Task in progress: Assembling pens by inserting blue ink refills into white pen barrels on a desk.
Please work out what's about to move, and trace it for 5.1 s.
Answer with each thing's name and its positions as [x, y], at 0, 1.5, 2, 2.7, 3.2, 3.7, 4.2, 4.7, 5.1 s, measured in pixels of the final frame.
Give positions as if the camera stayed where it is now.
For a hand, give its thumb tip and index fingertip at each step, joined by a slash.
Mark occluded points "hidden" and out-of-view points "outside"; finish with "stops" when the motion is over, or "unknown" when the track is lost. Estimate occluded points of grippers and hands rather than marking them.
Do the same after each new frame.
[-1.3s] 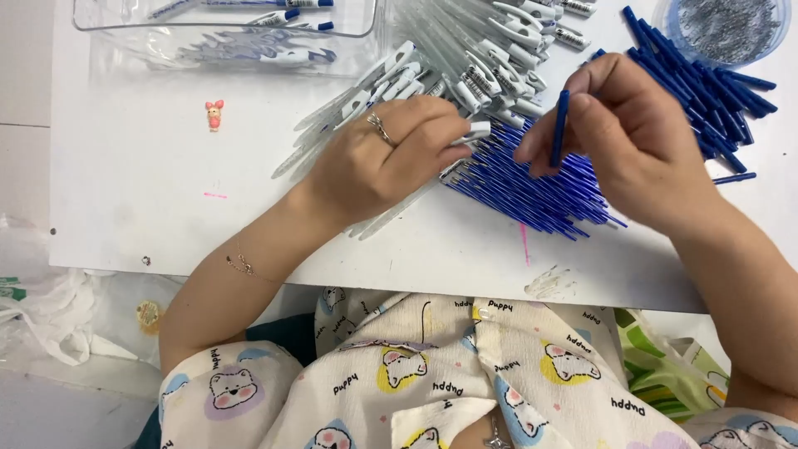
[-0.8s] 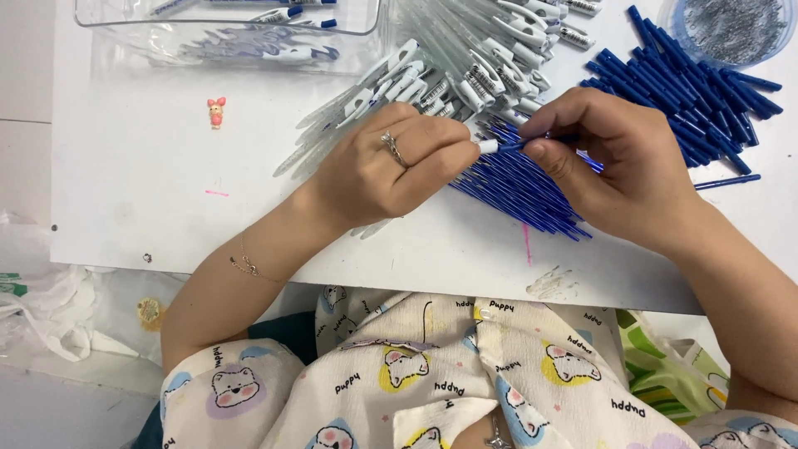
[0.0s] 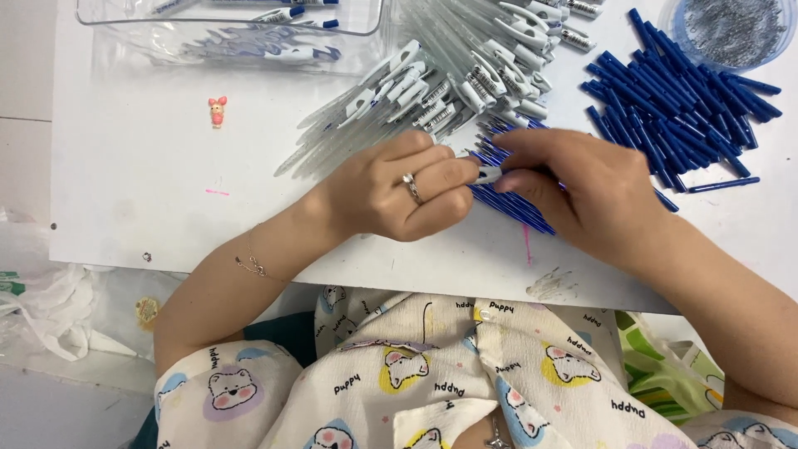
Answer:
white pen barrel: hidden hidden hidden hidden hidden [450, 98] [476, 159] [486, 184] [487, 185]
blue ink refill: hidden hidden hidden hidden hidden [576, 168] [557, 158] [541, 162] [542, 156]
left hand: [467, 179]/[448, 196] outside/[236, 15] [395, 61]/[380, 63] [407, 100]/[422, 83] [408, 110]/[412, 101] [433, 122]/[451, 86] [487, 177]/[491, 156] [498, 203]/[512, 185] [498, 204]/[515, 191]
right hand: [508, 180]/[502, 145] [632, 54]/[625, 46] [713, 17]/[747, 25] [635, 100]/[592, 104] [527, 172]/[527, 164] [541, 162]/[531, 161] [552, 169]/[541, 159] [534, 179]/[544, 165] [547, 160]/[567, 118]

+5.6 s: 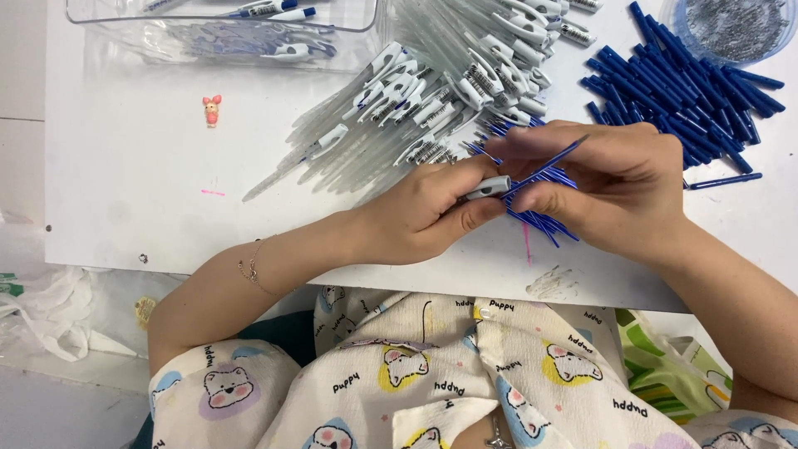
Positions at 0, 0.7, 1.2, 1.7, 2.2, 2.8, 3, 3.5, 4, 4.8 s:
white pen barrel: [487, 188] [484, 178] [491, 182] [489, 172] [484, 159] [495, 151] [494, 142] [485, 133] [487, 135] [504, 153]
dark blue pen plunger tube: hidden hidden hidden hidden hidden [590, 70] [568, 92] [555, 115] [541, 127] [541, 153]
left hand: [496, 208]/[523, 172] [492, 201]/[506, 188] [495, 205]/[521, 177] [490, 195]/[510, 181] [484, 180]/[503, 148] [473, 171]/[512, 138] [477, 159]/[506, 128] [473, 147]/[482, 118] [466, 136]/[478, 121] [485, 147]/[486, 132]
right hand: [515, 207]/[518, 140] [584, 133]/[540, 137] [622, 158]/[649, 109] [603, 119]/[613, 118] [600, 127]/[613, 124] [621, 82]/[604, 61] [594, 97]/[592, 78] [599, 107]/[588, 105] [580, 126]/[569, 122] [528, 173]/[546, 150]

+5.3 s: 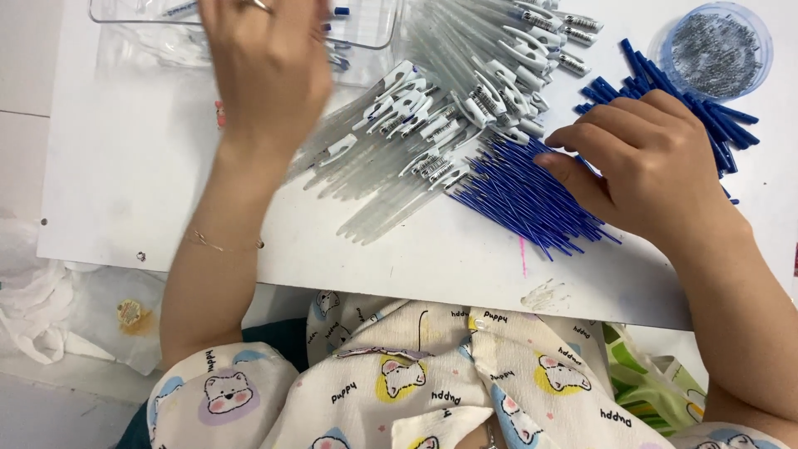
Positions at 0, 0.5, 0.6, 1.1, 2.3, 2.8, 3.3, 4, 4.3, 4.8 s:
white pen barrel: [407, 92] [322, 32] [307, 21] stops
white pen barrel: hidden hidden hidden hidden [484, 186] [460, 152] [468, 164] [477, 172] [481, 176] [481, 180]
blue ink refill: hidden hidden hidden hidden hidden hidden [548, 184] [504, 186] [514, 170] [509, 175]
left hand: [294, 29]/[309, 1] [351, 36]/[353, 34] [388, 73]/[377, 68] [403, 118]/[391, 104] [488, 190]/[486, 172] [457, 150]/[464, 142] [450, 155]/[473, 151] [466, 176]/[489, 174] [461, 168]/[484, 164] [466, 173]/[488, 166]
right hand: [536, 155]/[562, 151] [596, 91]/[611, 94] [653, 63]/[658, 57] [687, 57]/[689, 50] [517, 202]/[508, 188] [496, 204]/[516, 195] [520, 171]/[529, 172] [514, 190]/[522, 184] [542, 176]/[537, 175] [538, 172]/[529, 174]

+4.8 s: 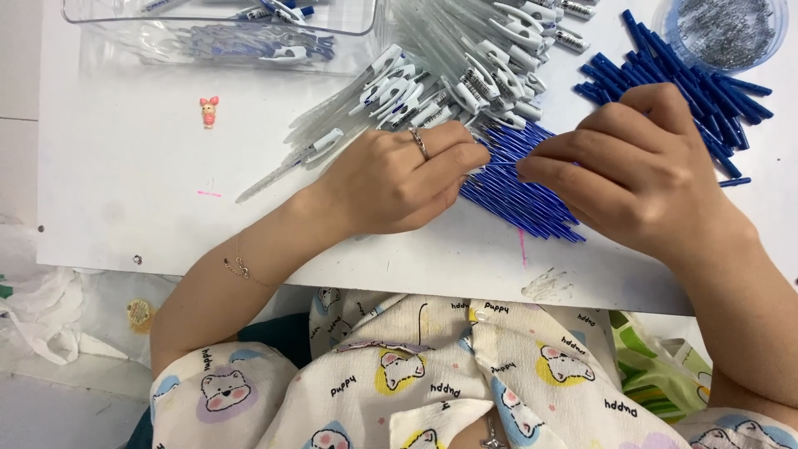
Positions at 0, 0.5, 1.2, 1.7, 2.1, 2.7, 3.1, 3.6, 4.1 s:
white pen barrel: [474, 170] [453, 129] [414, 123] [445, 128] [446, 137] [475, 149] [477, 151] [485, 161] [484, 179]
blue ink refill: [503, 163] [551, 112] hidden hidden hidden hidden hidden hidden hidden
dark blue pen plunger tube: hidden hidden hidden hidden [628, 139] [519, 146] [520, 146] [510, 160] hidden
left hand: [458, 163]/[481, 156] [439, 136]/[460, 111] [409, 136]/[417, 107] [427, 139]/[446, 119] [447, 138]/[455, 114] [472, 153]/[472, 135] [475, 155]/[472, 132] [475, 158]/[462, 165] [466, 178]/[458, 185]
right hand: [532, 160]/[523, 162] [760, 41]/[573, 74] [592, 142]/[601, 131] [592, 161]/[600, 145] [601, 139]/[603, 135] [568, 141]/[544, 134] [577, 141]/[543, 144] [541, 171]/[526, 158] [527, 203]/[518, 189]

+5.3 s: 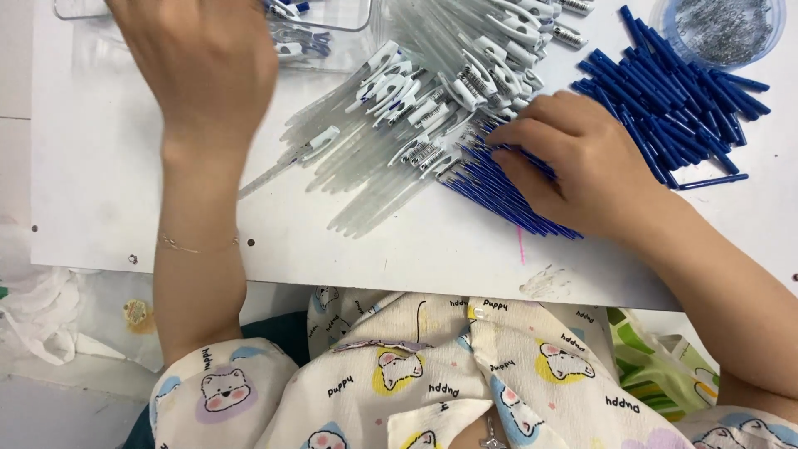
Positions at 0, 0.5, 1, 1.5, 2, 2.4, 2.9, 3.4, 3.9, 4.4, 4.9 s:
white pen barrel: hidden hidden hidden hidden hidden hidden hidden [438, 178] [447, 173] [451, 166] [416, 204]
left hand: outside [236, 2]/[249, 3] unknown
right hand: [495, 152]/[490, 143] [466, 167]/[470, 143] [467, 173]/[475, 145] [477, 170]/[480, 144] [474, 171]/[469, 144] [485, 141]/[482, 141] [480, 143]/[483, 145] [491, 142]/[476, 139] [484, 158]/[473, 153] [489, 161]/[489, 147] [494, 175]/[500, 174]

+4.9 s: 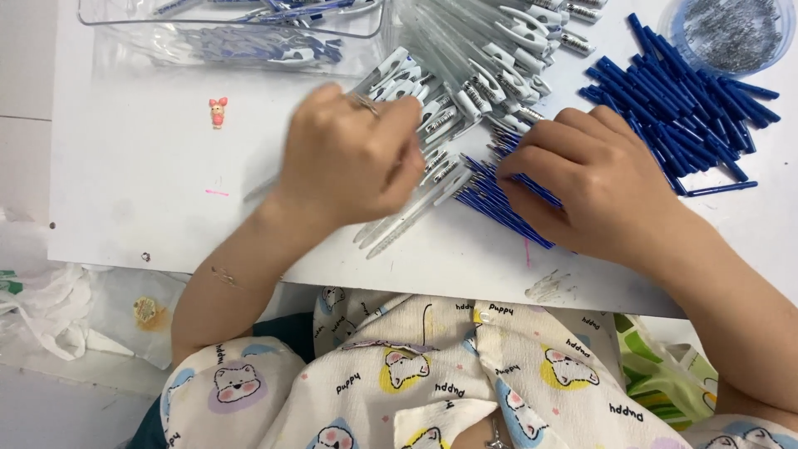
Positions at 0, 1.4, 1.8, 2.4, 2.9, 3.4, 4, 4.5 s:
white pen barrel: hidden [318, 89] [317, 81] [409, 101] hidden hidden hidden hidden
blue ink refill: hidden hidden hidden hidden [622, 188] [578, 125] [521, 115] [543, 97]
left hand: [407, 135]/[402, 141] [297, 70]/[323, 73] [294, 64]/[322, 57] [439, 165]/[396, 127] [417, 186]/[395, 146] [384, 146]/[379, 130] [372, 130]/[366, 110] [383, 131]/[373, 113]
right hand: [501, 177]/[507, 176] [557, 211]/[567, 204] [555, 213]/[569, 202] [576, 214]/[601, 208] [585, 199]/[599, 203] [607, 152]/[599, 134] [509, 135]/[525, 109] [529, 97]/[540, 90]

